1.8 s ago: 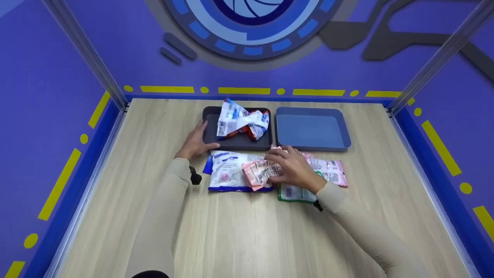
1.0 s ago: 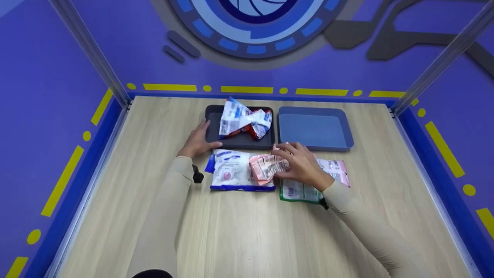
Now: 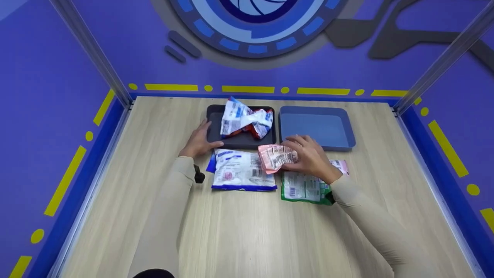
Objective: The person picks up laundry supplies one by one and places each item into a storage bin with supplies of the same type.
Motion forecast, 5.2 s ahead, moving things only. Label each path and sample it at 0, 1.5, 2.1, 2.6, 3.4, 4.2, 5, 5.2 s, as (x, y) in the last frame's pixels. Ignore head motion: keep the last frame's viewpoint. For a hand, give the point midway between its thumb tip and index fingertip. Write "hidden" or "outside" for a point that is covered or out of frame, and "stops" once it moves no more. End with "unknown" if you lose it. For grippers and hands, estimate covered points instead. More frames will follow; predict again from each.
pink detergent packet: (278, 158) (290, 143) (292, 140) (294, 138) (298, 134) (303, 128) (305, 126) (306, 125)
right hand: (283, 158) (296, 145) (298, 142) (299, 141) (303, 137) (308, 132) (311, 130) (311, 129)

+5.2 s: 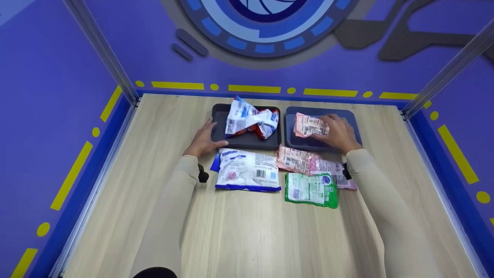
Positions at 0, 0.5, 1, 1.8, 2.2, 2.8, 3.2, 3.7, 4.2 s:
right hand: (317, 130) (318, 128) (315, 125) (312, 128) (310, 129) (309, 130) (308, 131) (308, 128) (308, 124)

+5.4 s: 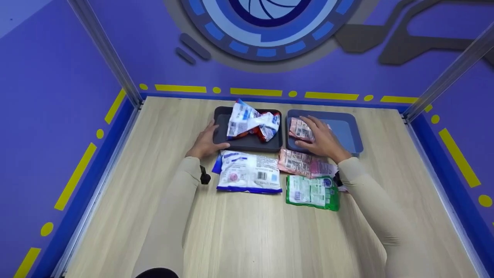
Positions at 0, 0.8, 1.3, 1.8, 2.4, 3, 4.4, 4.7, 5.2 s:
right hand: (300, 133) (299, 138) (294, 141) (288, 145) (281, 151) (276, 156) (268, 164) (266, 165) (263, 168)

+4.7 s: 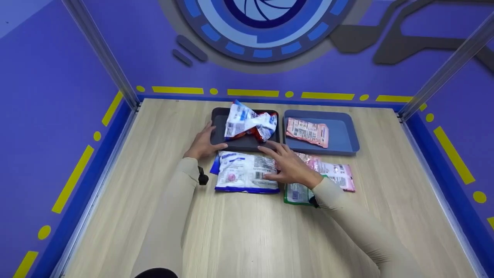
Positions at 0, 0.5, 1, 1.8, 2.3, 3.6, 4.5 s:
right hand: (264, 165) (261, 168) (257, 170) (253, 173) (251, 175) (245, 179) (241, 178)

